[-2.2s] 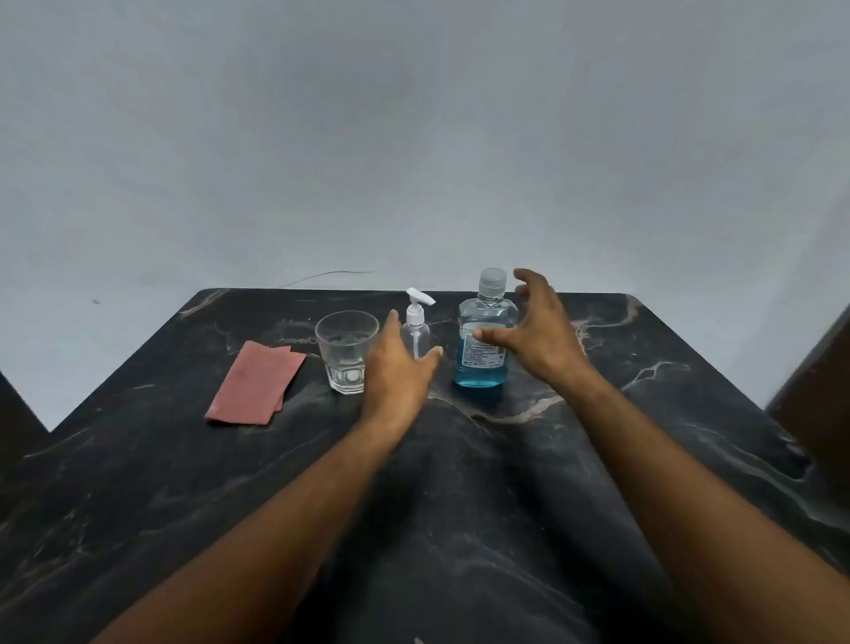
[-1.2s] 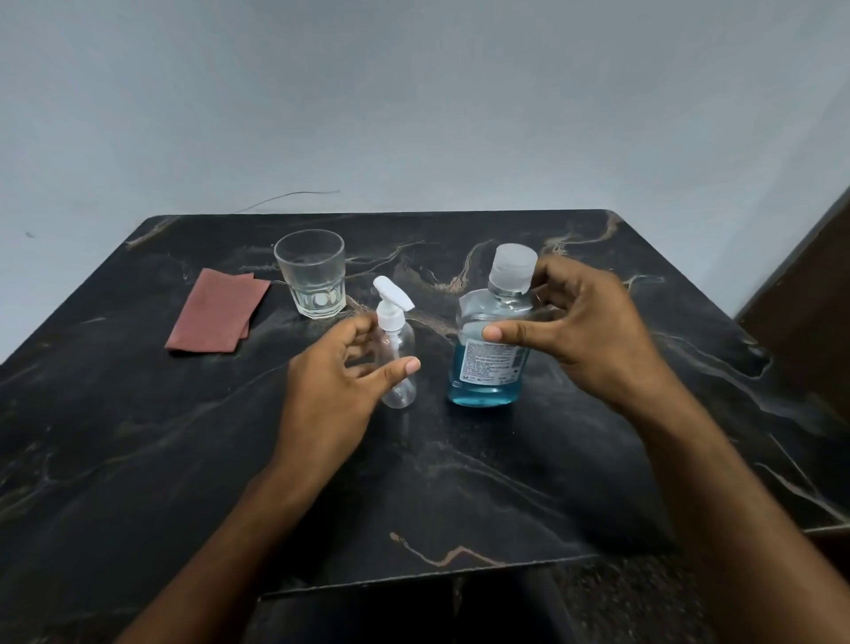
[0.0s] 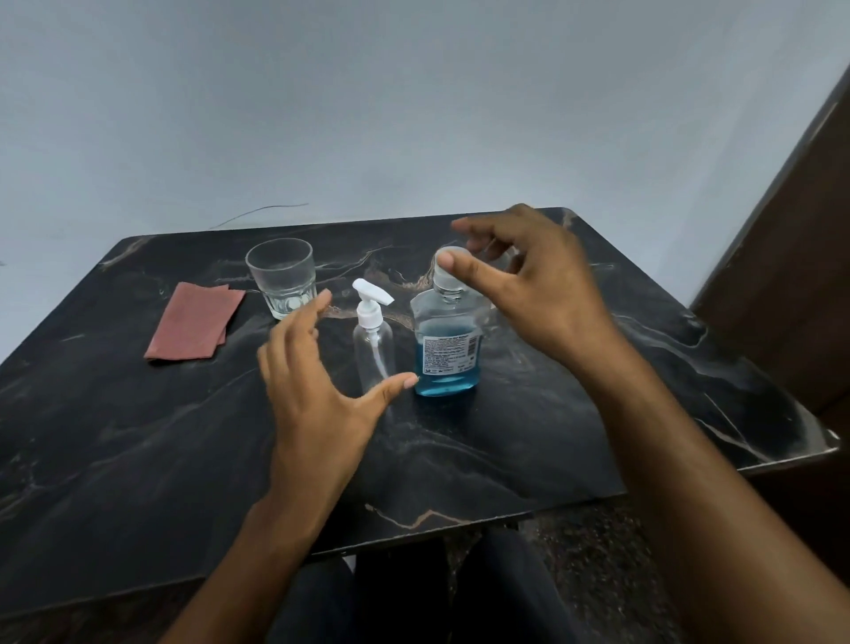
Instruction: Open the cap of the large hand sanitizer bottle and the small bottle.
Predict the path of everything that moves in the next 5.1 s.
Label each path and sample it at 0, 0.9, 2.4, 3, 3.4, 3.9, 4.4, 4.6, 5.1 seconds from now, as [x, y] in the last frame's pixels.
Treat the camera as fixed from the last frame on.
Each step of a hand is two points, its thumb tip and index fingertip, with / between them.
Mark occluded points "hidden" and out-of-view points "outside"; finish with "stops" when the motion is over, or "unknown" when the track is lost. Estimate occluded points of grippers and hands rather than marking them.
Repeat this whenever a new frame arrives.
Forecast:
small clear bottle: [376, 360] [376, 360] [376, 360] [368, 361] [352, 380] [341, 378] [351, 371] [352, 369] [364, 365]
translucent bottle cap: [450, 268] [450, 261] [496, 368] [488, 374] [478, 381] stops
white pump head with tube: [369, 305] [369, 305] [369, 305] [368, 305] [368, 305] [361, 297] [375, 269] [410, 193] [534, 213]
left hand: [411, 381]/[331, 300] [450, 369]/[428, 300] [380, 359]/[336, 317] [402, 359]/[373, 333] [401, 380]/[370, 360] [408, 369]/[372, 345] [409, 373]/[372, 346] [405, 368]/[376, 348] [402, 364]/[375, 343]
right hand: [444, 253]/[454, 226] [426, 275]/[430, 242] [484, 383]/[497, 342] [440, 345]/[447, 343] [344, 323]/[384, 315] [344, 318]/[375, 292] [366, 288]/[376, 266] [403, 218]/[419, 189] [529, 229]/[536, 195]

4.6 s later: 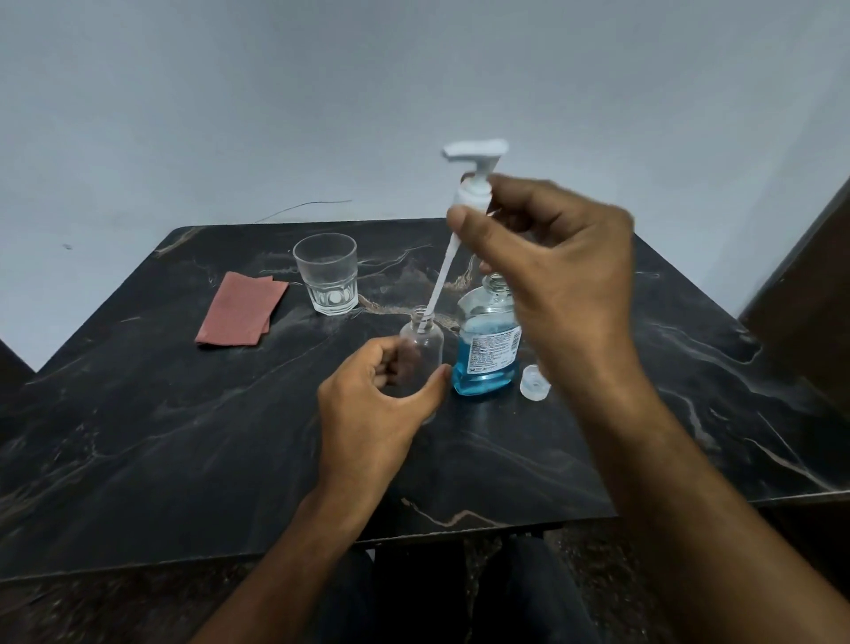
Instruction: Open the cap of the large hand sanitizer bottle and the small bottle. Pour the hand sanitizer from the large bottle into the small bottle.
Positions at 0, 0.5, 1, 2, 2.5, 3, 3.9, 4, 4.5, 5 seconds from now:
large labeled sanitizer bottle: [487, 343] [487, 343] [487, 343] [489, 340] [484, 330] [526, 278] [531, 291] stops
small clear bottle: [420, 361] [427, 358] [429, 351] [420, 340] [417, 337] [425, 324] [441, 331] [441, 332] stops
white pump head with tube: [474, 190] [597, 215] [568, 354] [547, 357] stops
left hand: [448, 366]/[419, 344] [444, 362]/[418, 339] [441, 357]/[414, 330] [437, 351]/[412, 317] [437, 354]/[424, 322] [449, 347]/[437, 341] [468, 351]/[449, 342] stops
right hand: [463, 216]/[478, 187] [586, 231]/[596, 197] [571, 363]/[556, 339] [463, 360]/[505, 281] [468, 340]/[478, 299] [502, 305]/[512, 249] [523, 310]/[515, 263] [524, 311]/[516, 263] [531, 306]/[519, 262] [534, 304]/[521, 262]

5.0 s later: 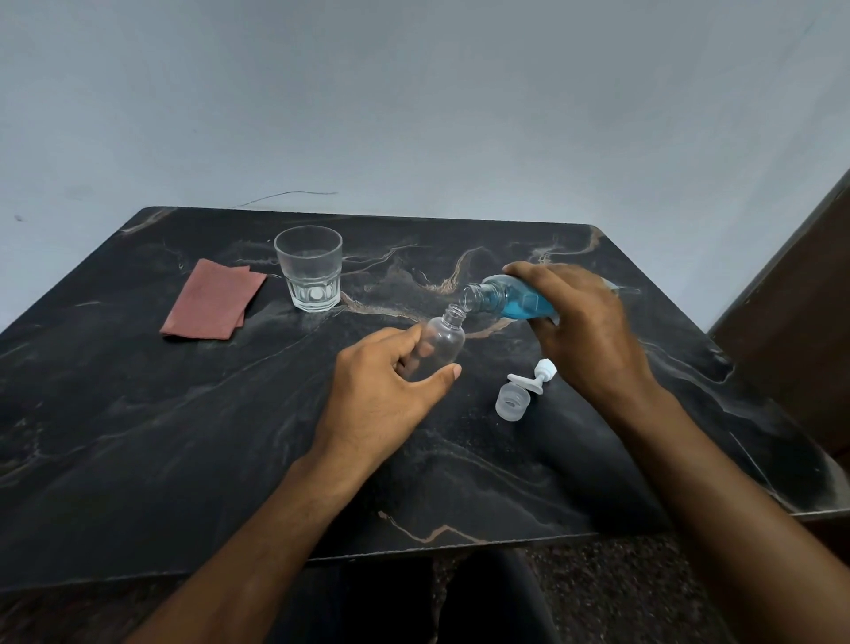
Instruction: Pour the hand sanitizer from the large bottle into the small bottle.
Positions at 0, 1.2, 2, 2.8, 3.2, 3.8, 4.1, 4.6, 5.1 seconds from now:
left hand: [455, 365]/[436, 354] [459, 364]/[436, 352] [462, 363]/[445, 333] stops
right hand: [524, 314]/[514, 271] [532, 308]/[516, 265] [535, 305]/[515, 260] [536, 299]/[514, 254] [532, 301]/[514, 253] [538, 298]/[514, 254] stops

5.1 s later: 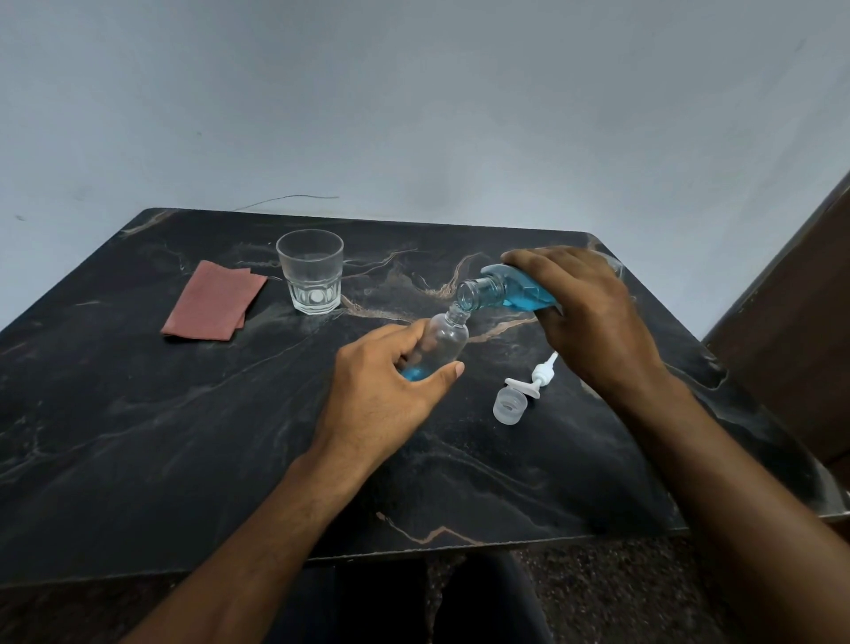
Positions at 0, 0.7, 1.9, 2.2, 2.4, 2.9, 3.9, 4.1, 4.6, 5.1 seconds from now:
left hand: [461, 363]/[445, 335] [464, 364]/[450, 339] [465, 366]/[450, 327] [464, 367]/[449, 324] [465, 367]/[448, 331] [469, 367]/[449, 320] stops

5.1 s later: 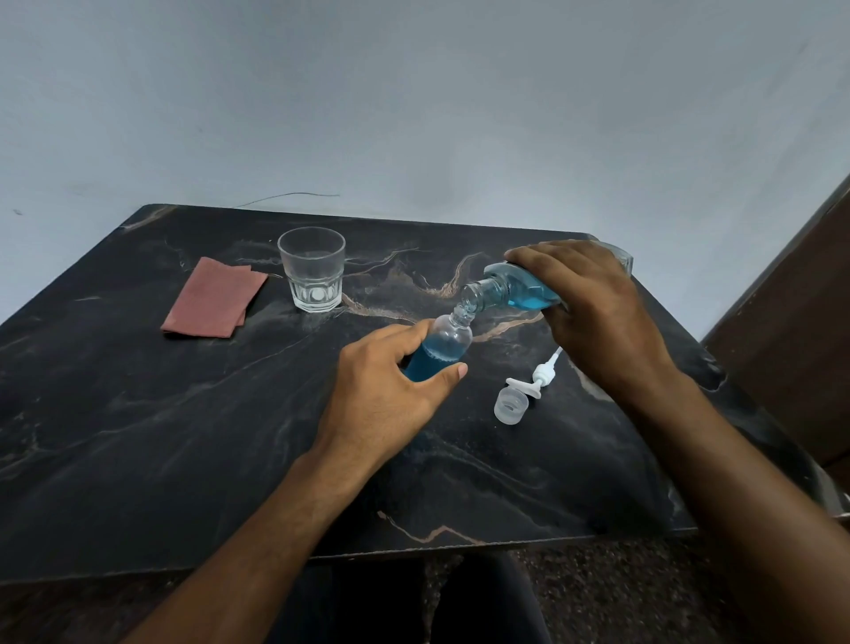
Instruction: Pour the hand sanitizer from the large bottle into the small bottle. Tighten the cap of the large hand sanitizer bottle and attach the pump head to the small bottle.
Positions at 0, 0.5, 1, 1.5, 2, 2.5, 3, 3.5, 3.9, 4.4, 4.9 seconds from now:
large labeled sanitizer bottle: [531, 288] [531, 286] [531, 284] [526, 288] [517, 295] [509, 293] [475, 314] [460, 314] stops
small clear bottle: [440, 349] [439, 349] [438, 348] [436, 350] [432, 350] [412, 349] [382, 347] [372, 349] stops
translucent bottle cap: [510, 406] [510, 406] [510, 406] [510, 406] [510, 406] [510, 406] [510, 406] [510, 406] [510, 406] [512, 408] [519, 331]
left hand: [464, 366]/[449, 320] [463, 365]/[445, 315] [464, 364]/[445, 315] [459, 366]/[440, 316] [459, 366]/[436, 310] [437, 358]/[424, 323] [403, 352]/[385, 314] [389, 354]/[376, 319] [395, 358]/[374, 316] [407, 308]/[385, 255] [477, 295]/[460, 249]
right hand: [544, 295]/[519, 254] [543, 293]/[519, 252] [545, 289]/[520, 248] [542, 291]/[515, 255] [518, 305]/[505, 264] [484, 321]/[499, 263] [458, 324]/[473, 283] [448, 326]/[459, 284] [447, 338]/[468, 282] [500, 397]/[511, 366] [506, 347]/[492, 312]

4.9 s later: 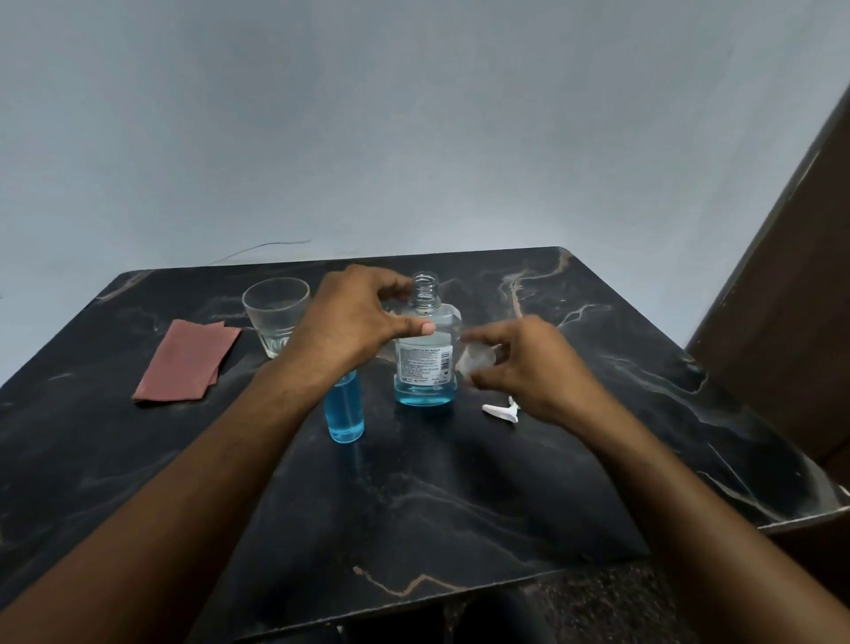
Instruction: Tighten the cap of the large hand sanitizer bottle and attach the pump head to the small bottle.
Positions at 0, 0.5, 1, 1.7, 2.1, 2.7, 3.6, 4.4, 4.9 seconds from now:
large labeled sanitizer bottle: [426, 352] [424, 350] [423, 351] [422, 352] [423, 351] [420, 313] [415, 296] stops
small clear bottle: [343, 402] [343, 402] [343, 402] [343, 402] [343, 402] [343, 402] [343, 402] [340, 396] [362, 394]
translucent bottle cap: [477, 361] [433, 270] [419, 284] [422, 283] [423, 282] [427, 247] [417, 236] stops
white pump head with tube: [507, 409] [507, 409] [507, 409] [507, 409] [507, 409] [507, 409] [507, 409] [511, 405] [430, 269]
left hand: [435, 329]/[416, 285] [436, 332]/[416, 296] [435, 329]/[414, 302] [437, 329]/[416, 303] [437, 331]/[416, 308] [382, 279]/[368, 264] [307, 322]/[323, 313] [371, 411]/[346, 376] [388, 404]/[367, 377]
right hand: [471, 377]/[455, 342] [437, 278]/[410, 235] [400, 287]/[438, 277] [405, 302]/[411, 277] [400, 297]/[415, 275] [407, 255]/[428, 261] [395, 229]/[429, 205] [536, 402]/[501, 398] [440, 264]/[453, 250]

